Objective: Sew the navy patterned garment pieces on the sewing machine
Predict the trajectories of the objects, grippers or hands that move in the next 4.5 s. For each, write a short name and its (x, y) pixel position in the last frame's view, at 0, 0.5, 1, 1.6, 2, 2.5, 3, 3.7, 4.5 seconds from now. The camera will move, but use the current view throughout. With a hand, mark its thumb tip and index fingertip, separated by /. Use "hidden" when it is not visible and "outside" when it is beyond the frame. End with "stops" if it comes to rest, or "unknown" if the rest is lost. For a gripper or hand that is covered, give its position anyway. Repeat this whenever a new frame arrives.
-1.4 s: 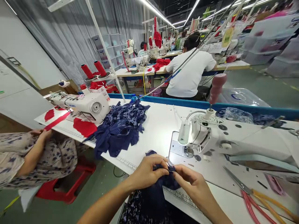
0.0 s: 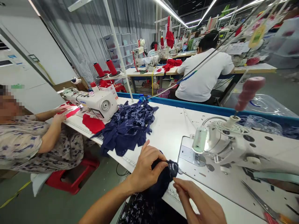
navy patterned bra cup: (161, 177) (161, 183) (162, 193) (168, 184) (169, 186) (168, 187) (174, 184) (175, 185) (176, 179)
left hand: (166, 162)/(166, 163) (168, 163)/(166, 165) (167, 171)/(167, 173) (185, 162)/(187, 163) (184, 164)/(185, 164) (184, 164)/(185, 164) (192, 160)/(191, 160) (191, 160)/(190, 158) (189, 155)/(188, 157)
right hand: (179, 187)/(175, 176) (178, 174)/(175, 167) (170, 171)/(170, 176) (192, 166)/(192, 173) (198, 172)/(190, 162) (195, 163)/(191, 164) (216, 173)/(210, 174) (198, 172)/(195, 162) (201, 173)/(194, 164)

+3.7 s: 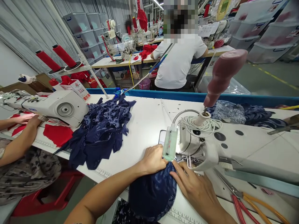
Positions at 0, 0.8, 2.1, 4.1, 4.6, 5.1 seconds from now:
navy patterned bra cup: (153, 192) (154, 184) hidden (137, 187) (137, 209) (135, 217)
right hand: (175, 172)/(172, 160) (177, 171)/(171, 162) (200, 167)/(194, 168) (187, 176)/(175, 172) (168, 183)/(166, 173) (148, 202)/(150, 200)

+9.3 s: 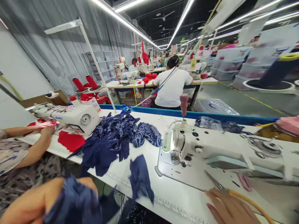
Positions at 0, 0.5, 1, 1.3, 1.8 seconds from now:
long navy patterned fabric band: hidden outside (174, 185) stops

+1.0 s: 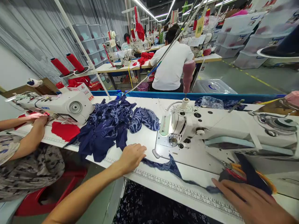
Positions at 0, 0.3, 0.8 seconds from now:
left hand: (145, 153)/(147, 152) (175, 192)/(175, 172) (179, 202)/(175, 171)

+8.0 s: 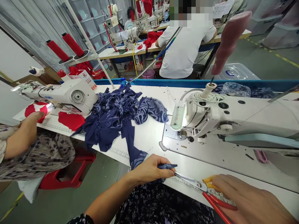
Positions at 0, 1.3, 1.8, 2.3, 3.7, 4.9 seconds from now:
scissors with red and yellow handles: (202, 186) (200, 186) (204, 184) (201, 182) (200, 180) (201, 177)
left hand: (176, 174)/(175, 176) (177, 173)/(177, 175) (177, 171)/(176, 173) (176, 170)/(176, 171) (174, 172)/(177, 173) (177, 170)/(177, 170)
right hand: (219, 193)/(212, 187) (213, 191)/(210, 189) (214, 190)/(213, 185) (218, 190)/(212, 184) (217, 182)/(214, 181) (217, 182)/(212, 178)

